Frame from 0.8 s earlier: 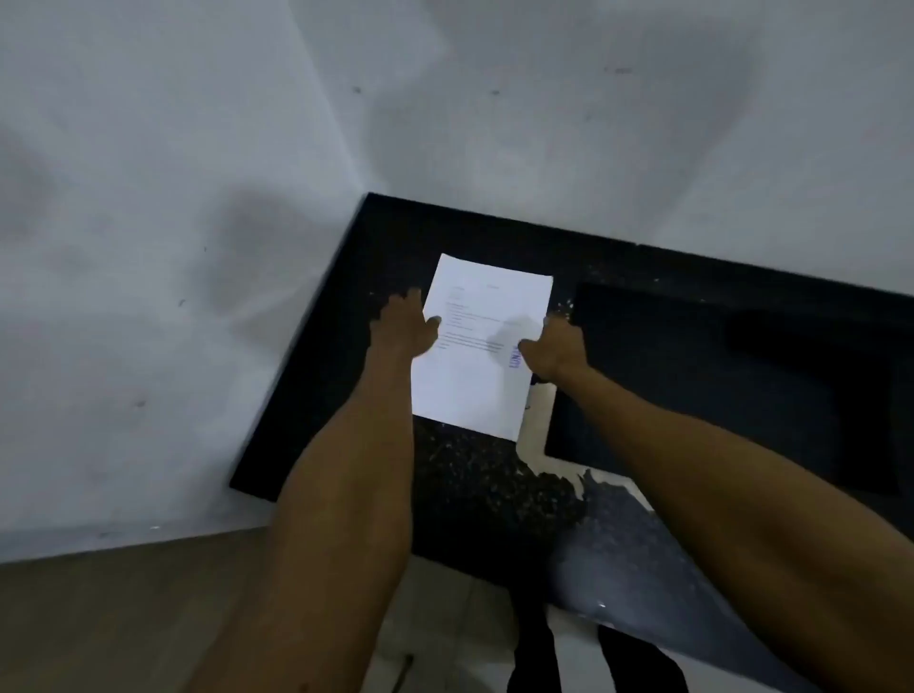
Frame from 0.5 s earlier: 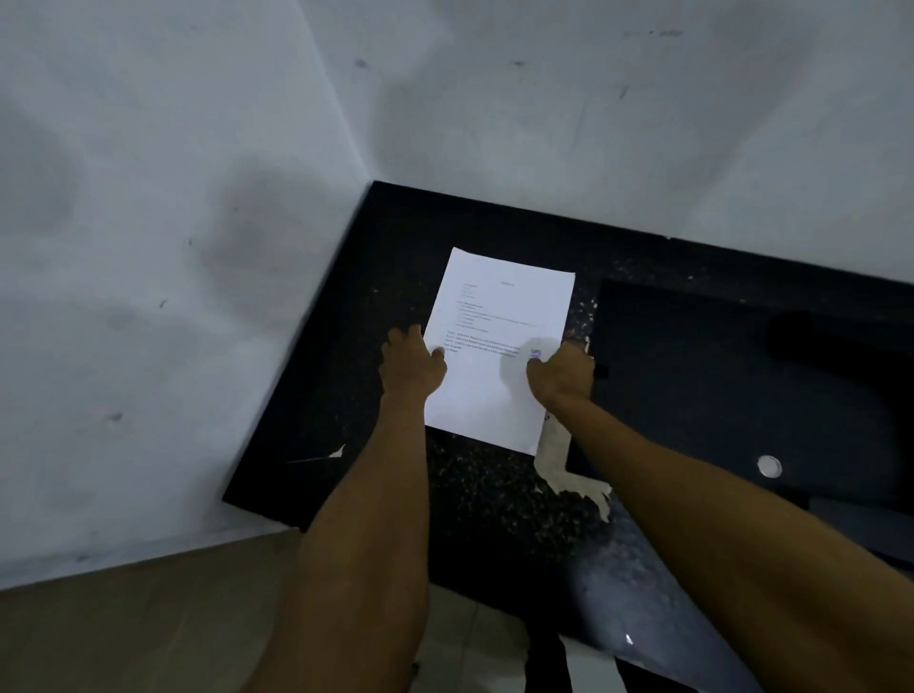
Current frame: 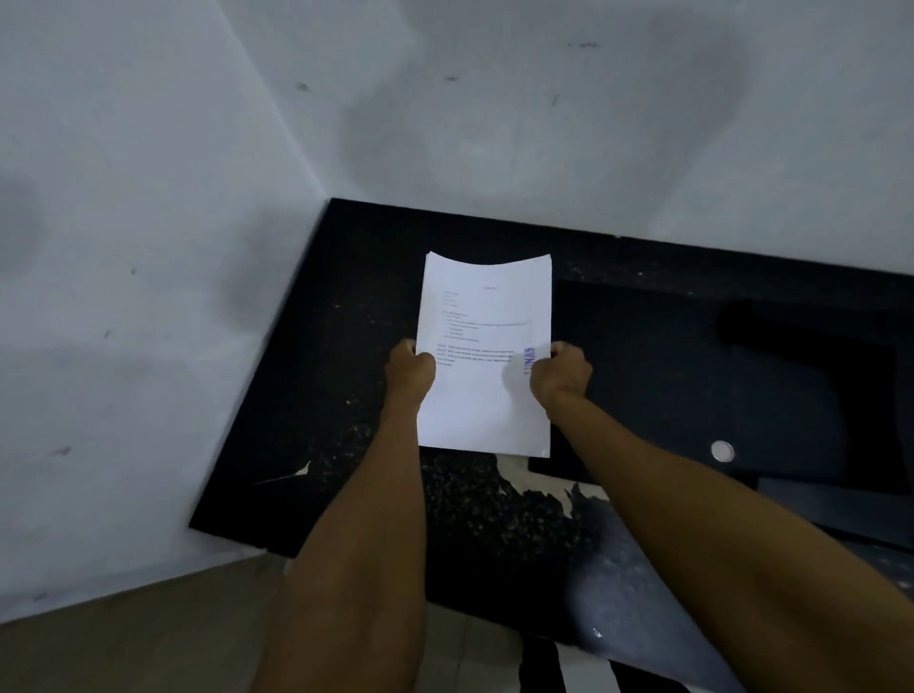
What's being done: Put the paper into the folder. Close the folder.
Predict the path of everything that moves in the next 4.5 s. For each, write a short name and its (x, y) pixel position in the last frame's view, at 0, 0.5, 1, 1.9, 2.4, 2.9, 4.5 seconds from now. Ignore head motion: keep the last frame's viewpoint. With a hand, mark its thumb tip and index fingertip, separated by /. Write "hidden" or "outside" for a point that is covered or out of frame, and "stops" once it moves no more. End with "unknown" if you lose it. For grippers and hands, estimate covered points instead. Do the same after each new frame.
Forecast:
white printed paper sheets: (486, 356) (644, 369) (667, 385) (775, 405) (842, 412) (852, 414) hidden
black document folder: (721, 389) (721, 389) (721, 389) (721, 389) (721, 389) (721, 389) (890, 418)
left hand: (420, 364)/(432, 354) (574, 370)/(582, 360) (595, 388)/(603, 374) (715, 379)/(668, 358) (789, 356)/(754, 369) (813, 364)/(786, 383) outside/(865, 305)
right hand: (546, 362)/(542, 357) (730, 389)/(716, 377) (796, 402)/(788, 376) (900, 427)/outside outside outside outside

